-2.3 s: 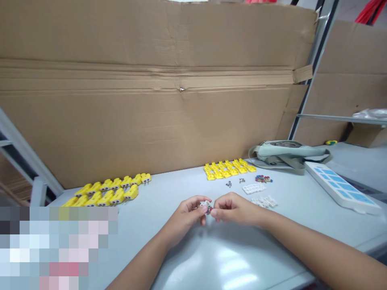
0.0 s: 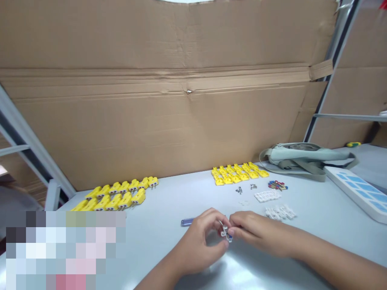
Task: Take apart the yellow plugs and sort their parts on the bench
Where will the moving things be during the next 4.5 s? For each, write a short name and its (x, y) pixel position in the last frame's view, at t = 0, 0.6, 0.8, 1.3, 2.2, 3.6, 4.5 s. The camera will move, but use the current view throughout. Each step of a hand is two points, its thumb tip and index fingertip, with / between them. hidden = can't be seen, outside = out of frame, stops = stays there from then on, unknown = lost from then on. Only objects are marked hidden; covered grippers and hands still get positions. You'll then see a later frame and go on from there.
white plastic plug insert: (226, 233) (221, 228) (220, 226) (223, 231) (218, 215) (294, 204) hidden
small blue plug terminal: (230, 238) (223, 226) (225, 219) (279, 178) hidden hidden hidden
left hand: (224, 242)/(231, 232) (217, 221)/(221, 233) (216, 219)/(217, 230) (222, 223)/(222, 228) (218, 211)/(209, 209) (203, 202)/(197, 202) (172, 187)/(166, 178)
right hand: (230, 231)/(234, 242) (227, 223)/(233, 237) (229, 218)/(233, 230) (282, 177)/(282, 181) (248, 212)/(245, 214) (301, 210)/(287, 202) (233, 230)/(221, 223)

